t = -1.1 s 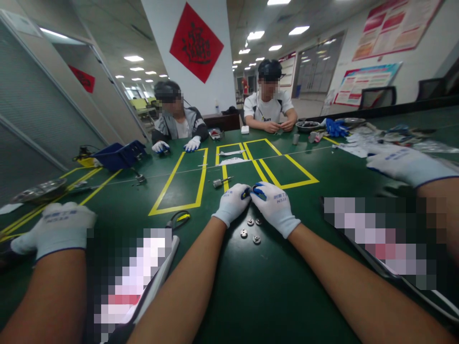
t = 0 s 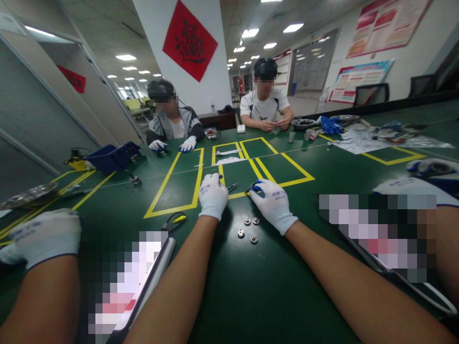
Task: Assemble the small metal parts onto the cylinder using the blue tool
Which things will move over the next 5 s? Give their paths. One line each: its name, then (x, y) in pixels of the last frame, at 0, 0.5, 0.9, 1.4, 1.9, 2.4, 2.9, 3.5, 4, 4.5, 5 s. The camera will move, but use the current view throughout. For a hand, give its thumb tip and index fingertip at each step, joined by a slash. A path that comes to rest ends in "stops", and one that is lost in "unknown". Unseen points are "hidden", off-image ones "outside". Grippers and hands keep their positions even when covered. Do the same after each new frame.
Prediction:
metal cylinder with shaft: (227, 189) (225, 190) (225, 189) (228, 183) (236, 190) (245, 191) (244, 191) (243, 190) (242, 190) (241, 194) (243, 194)
left hand: (222, 183)/(223, 178) (225, 194)/(218, 192) (226, 193)/(221, 192) (231, 188)/(227, 181) (235, 193)/(239, 186) (239, 199)/(249, 187) (254, 197)/(252, 174) (245, 193)/(249, 184) (248, 195)/(248, 186) (243, 194)/(243, 194) (244, 195)/(243, 195)
right hand: (252, 190)/(251, 189) (252, 190)/(252, 189) (252, 190)/(251, 189) (251, 191)/(251, 189) (252, 191)/(251, 189) (260, 181)/(260, 180) (259, 181)/(259, 178) (249, 193)/(245, 188) stops

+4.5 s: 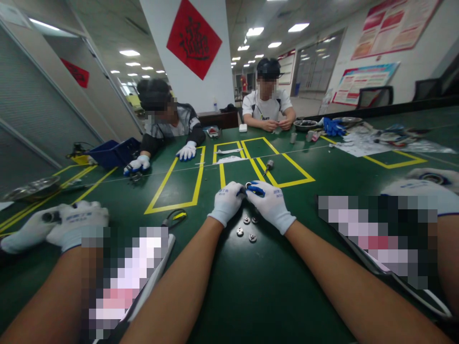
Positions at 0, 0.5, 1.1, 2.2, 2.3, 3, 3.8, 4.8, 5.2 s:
metal cylinder with shaft: (242, 192) (243, 192) (242, 192) (244, 191) (243, 191) (241, 189) (217, 176) (205, 177) (218, 176)
metal cylinder with shaft: (270, 165) (270, 165) (270, 165) (270, 165) (270, 165) (270, 165) (243, 174) (284, 172) (286, 175)
left hand: (243, 193)/(243, 193) (244, 194)/(243, 193) (243, 194)/(242, 193) (246, 193)/(246, 190) (247, 194)/(246, 189) (245, 190)/(249, 183) (225, 177)/(219, 172) (213, 175)/(207, 175) (225, 176)/(218, 173)
right hand: (248, 191)/(246, 188) (249, 190)/(247, 188) (248, 191)/(247, 186) (251, 188)/(250, 186) (251, 188)/(250, 186) (246, 190)/(243, 184) (242, 176)/(249, 174) (287, 176)/(282, 174) (277, 167)/(272, 162)

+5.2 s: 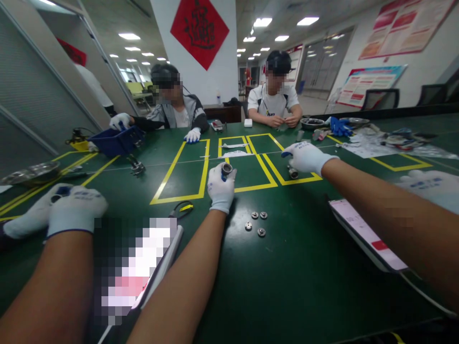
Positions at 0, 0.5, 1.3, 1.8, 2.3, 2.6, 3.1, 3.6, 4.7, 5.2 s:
metal cylinder with shaft: (227, 170) (240, 175) (230, 171) (193, 175) (196, 174) (197, 173) (199, 173) (210, 172) stops
left hand: (234, 170)/(226, 166) (248, 179)/(243, 169) (236, 173)/(230, 164) (203, 171)/(194, 171) (204, 170)/(197, 171) (205, 169)/(198, 170) (207, 169)/(201, 170) (219, 169)/(212, 169) (222, 170)/(216, 171) (222, 171)/(217, 172)
right hand: (286, 164)/(281, 158) (286, 171)/(291, 166) (283, 166)/(287, 162) (219, 196)/(221, 191) (217, 170)/(216, 168) (208, 177)/(208, 167) (232, 169)/(243, 160) (250, 146)/(265, 142) (251, 153)/(259, 152) (291, 150)/(294, 149)

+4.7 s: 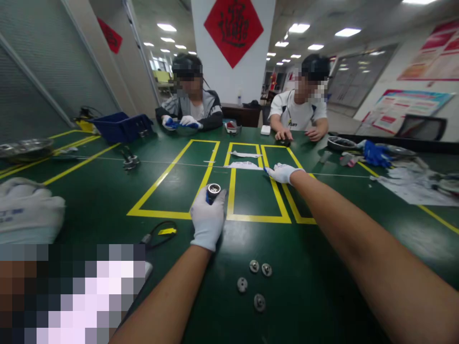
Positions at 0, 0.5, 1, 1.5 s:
metal cylinder with shaft: (213, 192) (213, 192) (216, 190) (229, 196)
left hand: (225, 190)/(219, 188) (225, 191)/(219, 189) (228, 191)/(221, 190) (240, 200)/(231, 192)
right hand: (266, 168)/(275, 167) (316, 175)/(320, 173) (316, 186)/(316, 186) (359, 171)/(357, 174)

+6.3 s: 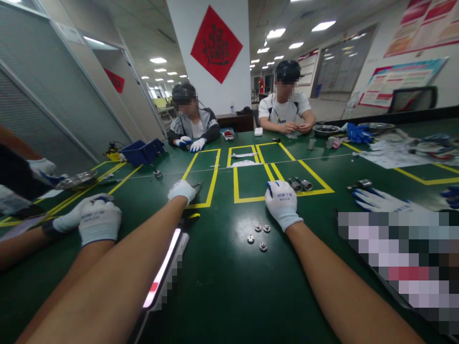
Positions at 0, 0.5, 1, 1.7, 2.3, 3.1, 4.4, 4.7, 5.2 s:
metal cylinder with shaft: (194, 189) (238, 188) (245, 191) (249, 194) stops
left hand: (201, 188)/(191, 189) (244, 190)/(240, 183) (250, 194)/(246, 185) (255, 197)/(253, 188) (257, 199)/(256, 189) (253, 199)/(256, 188) stops
right hand: (269, 189)/(267, 185) (262, 202)/(261, 205) (268, 223)/(265, 220) (266, 200)/(260, 198) (264, 197)/(261, 196) (257, 202)/(253, 196) stops

